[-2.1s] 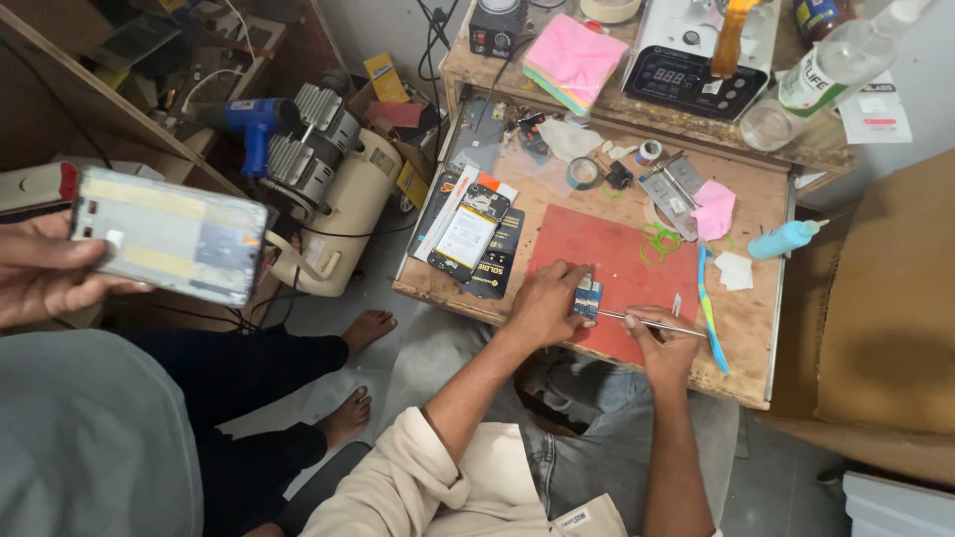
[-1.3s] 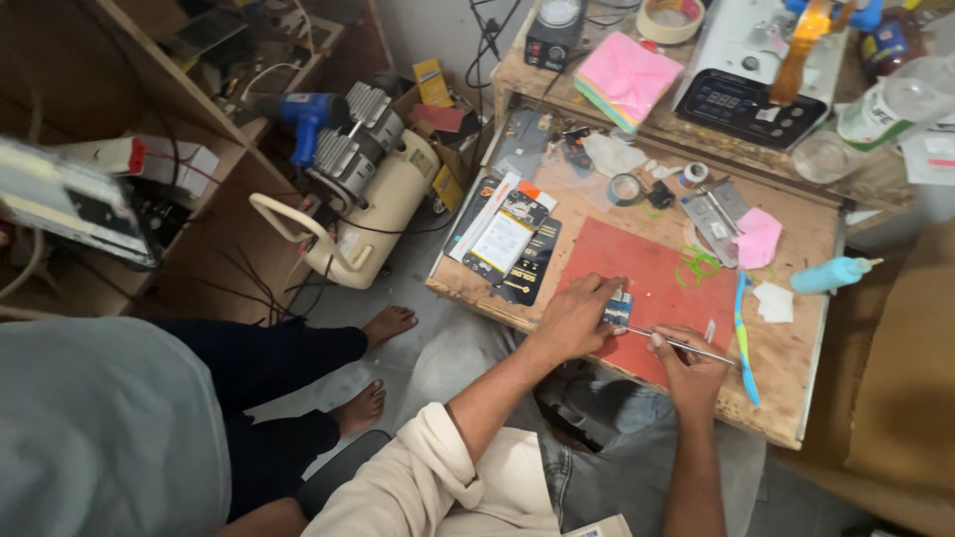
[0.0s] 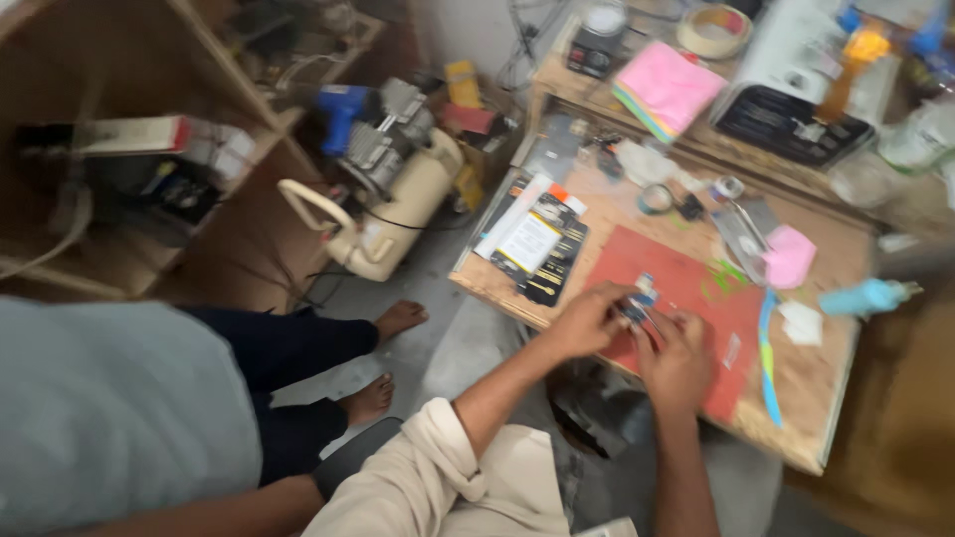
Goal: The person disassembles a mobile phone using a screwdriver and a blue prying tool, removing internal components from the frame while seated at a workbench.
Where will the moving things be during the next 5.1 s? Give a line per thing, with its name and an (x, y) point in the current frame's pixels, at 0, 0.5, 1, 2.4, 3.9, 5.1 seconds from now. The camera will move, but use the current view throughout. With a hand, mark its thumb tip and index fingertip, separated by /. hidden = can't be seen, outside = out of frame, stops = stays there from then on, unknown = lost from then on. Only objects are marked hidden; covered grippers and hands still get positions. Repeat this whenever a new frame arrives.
small blue circuit board: (637, 306) (635, 291) (677, 268) (691, 280) stops
thin silver metal tool: (658, 324) (656, 295) (702, 268) (722, 313) stops
silver phone frame: (115, 168) (115, 168) (115, 168) (515, 283) (589, 337) (626, 357)
left hand: (624, 321)/(638, 289) (606, 323)/(623, 283) (396, 231)/(405, 198) (504, 326)/(483, 253) (527, 275)/(605, 278) (622, 362)/(645, 313)
right hand: (633, 330)/(651, 311) (649, 301)/(653, 285) (679, 287)/(704, 266) (522, 290)/(513, 261) (682, 365)/(667, 340) (723, 372)/(732, 369)

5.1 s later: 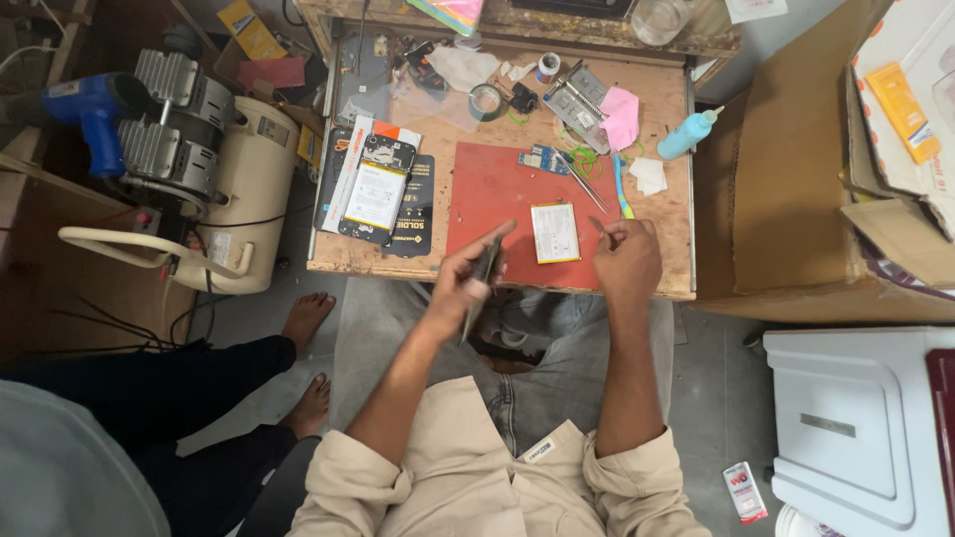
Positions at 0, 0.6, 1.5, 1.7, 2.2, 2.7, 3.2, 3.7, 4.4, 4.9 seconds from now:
silver phone frame: (480, 289) (480, 280) (502, 271) (510, 290) (505, 280) (509, 268) (473, 238) (510, 250) stops
white phone battery: (555, 233) (555, 233) (555, 233) (555, 233) (555, 233) (555, 233) (555, 230) (579, 236) (592, 236) (592, 236)
left hand: (488, 289)/(505, 220) (534, 303)/(492, 208) (523, 307)/(491, 219) (508, 284)/(501, 243) (505, 270)/(485, 243) (508, 258)/(489, 229) (464, 228)/(428, 174) (515, 252)/(486, 190) (513, 264)/(454, 180) (513, 263)/(454, 183)
right hand: (606, 235)/(611, 229) (579, 233)/(582, 216) (534, 254)/(527, 245) (553, 238)/(542, 229) (534, 260)/(537, 246) (529, 248)/(531, 239) (542, 245)/(565, 204) (553, 235)/(558, 217) (523, 229)/(530, 226) (524, 233)/(526, 215)

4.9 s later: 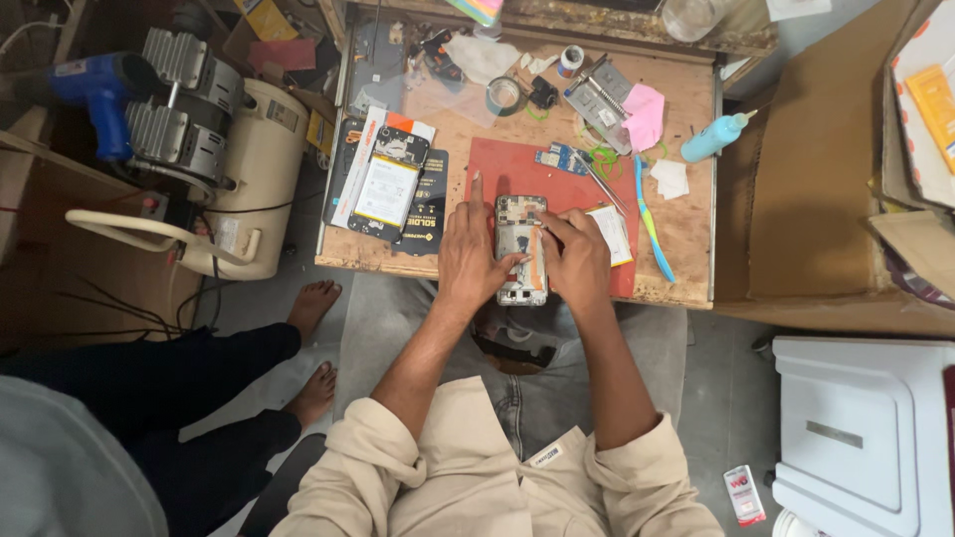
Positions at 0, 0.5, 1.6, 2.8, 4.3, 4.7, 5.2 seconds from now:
left hand: (527, 260)/(471, 176) (524, 261)/(487, 188) (518, 250)/(497, 202) (508, 228)/(508, 195) (517, 245)/(508, 201) stops
right hand: (540, 230)/(543, 211) (555, 240)/(558, 220) (548, 226)/(555, 210) (531, 240)/(548, 201) (531, 249)/(550, 212) stops

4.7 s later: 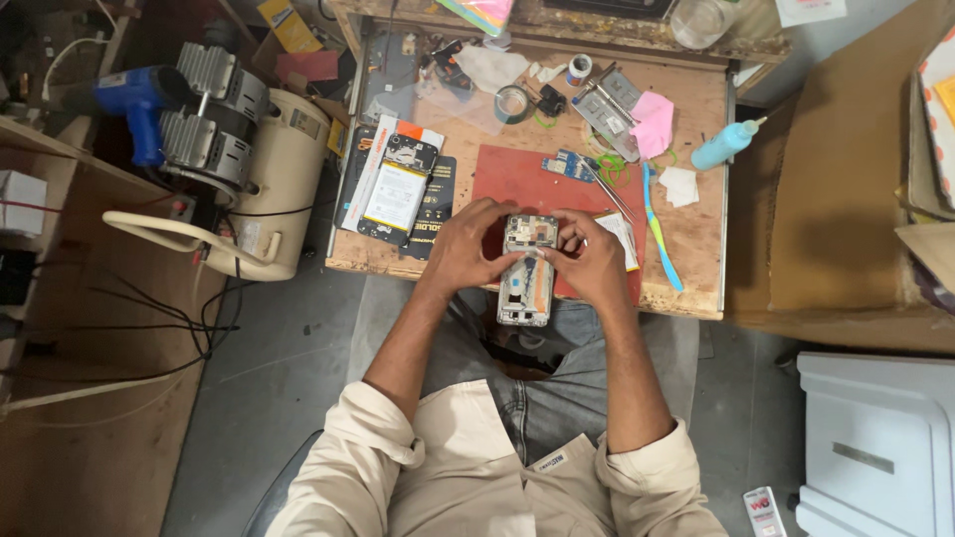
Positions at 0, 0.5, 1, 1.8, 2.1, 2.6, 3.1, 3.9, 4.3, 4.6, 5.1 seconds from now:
silver phone frame: (527, 270) (527, 271) (526, 271) (526, 271) (526, 270) (543, 252) (536, 245) (515, 242) (544, 273) stops
left hand: (521, 254)/(514, 207) (516, 251)/(516, 208) (516, 248)/(515, 208) (517, 248)/(515, 201) (517, 249)/(514, 199) (519, 233)/(505, 192) (529, 241)/(544, 205) (471, 227)/(534, 206) (520, 269)/(557, 227) (536, 276)/(562, 232) (528, 271)/(556, 230)
right hand: (539, 253)/(554, 216) (540, 257)/(549, 212) (548, 252)/(551, 212) (541, 257)/(549, 209) (539, 256)/(548, 212) (560, 238)/(586, 191) (585, 228)/(594, 197) (601, 223)/(597, 206) (593, 229)/(602, 215) (592, 230)/(597, 223) (589, 232)/(594, 225)

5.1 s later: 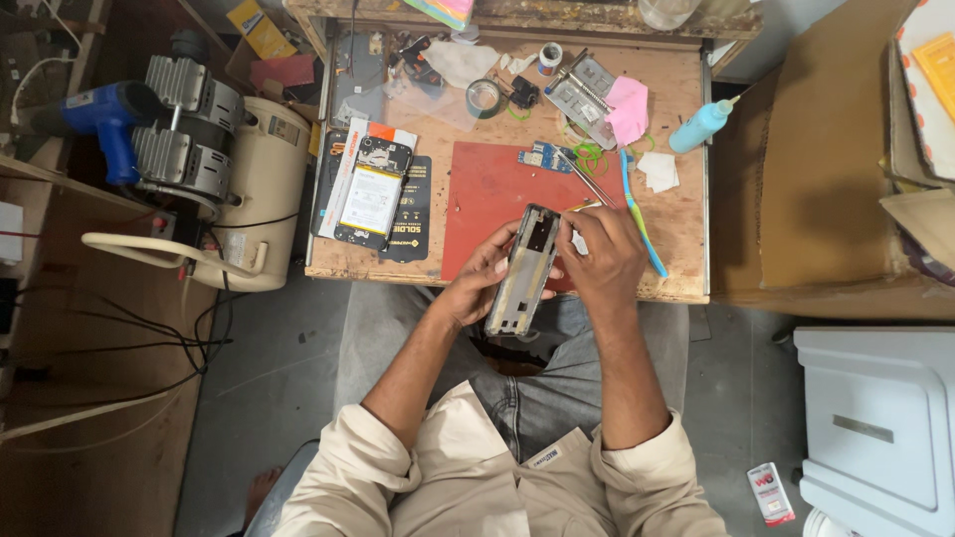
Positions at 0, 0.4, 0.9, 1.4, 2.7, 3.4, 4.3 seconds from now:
silver phone frame: (524, 270) (525, 267) (511, 258) (501, 248) (521, 244) (481, 262) (488, 260)
blue pen-shaped electric tool: hidden hidden (103, 527) (103, 527) (286, 318) (439, 268) (600, 246)
left hand: (506, 266)/(534, 221) (513, 262)/(538, 221) (490, 247)/(521, 209) (510, 282)/(523, 227) (216, 332)/(247, 311) (432, 261)/(453, 235) (533, 284)/(534, 242)
right hand: (566, 221)/(570, 214) (567, 222)/(573, 219) (589, 224)/(595, 221) (588, 210)/(594, 189) (230, 385)/(220, 295) (505, 265)/(476, 242) (610, 233)/(672, 186)

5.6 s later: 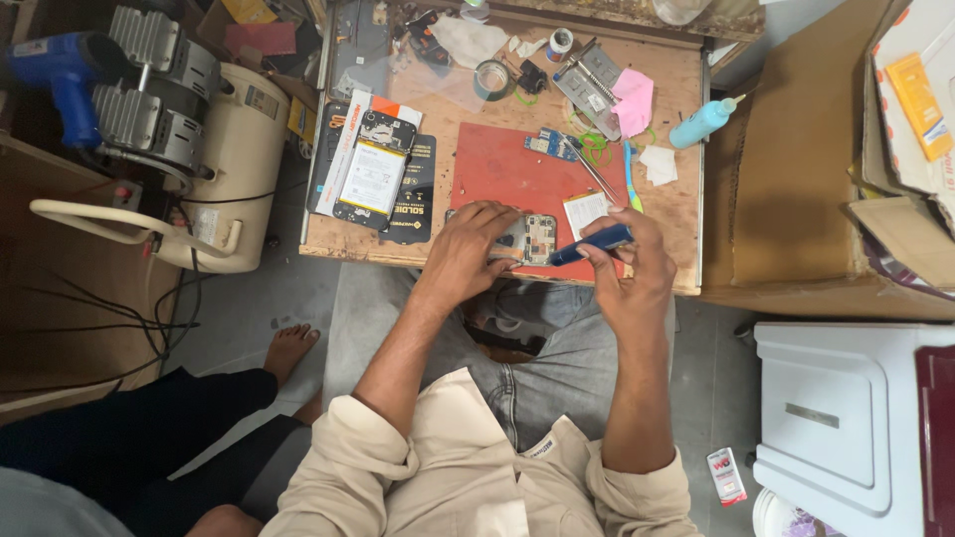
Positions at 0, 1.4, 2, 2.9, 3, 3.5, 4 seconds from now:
blue pen-shaped electric tool: (591, 245) (649, 246) (646, 245) (641, 228) (638, 226) (591, 255) (674, 238)
left hand: (511, 268)/(519, 210) (533, 261)/(531, 251) (445, 122)/(458, 78) (549, 277)/(551, 260) (549, 275)/(552, 262) (551, 257)/(552, 254) (520, 278)/(530, 216)
right hand: (582, 242)/(616, 208) (653, 239)/(720, 213) (649, 237)/(710, 209) (626, 229)/(650, 185) (624, 230)/(646, 186) (559, 265)/(566, 251) (654, 235)/(667, 244)

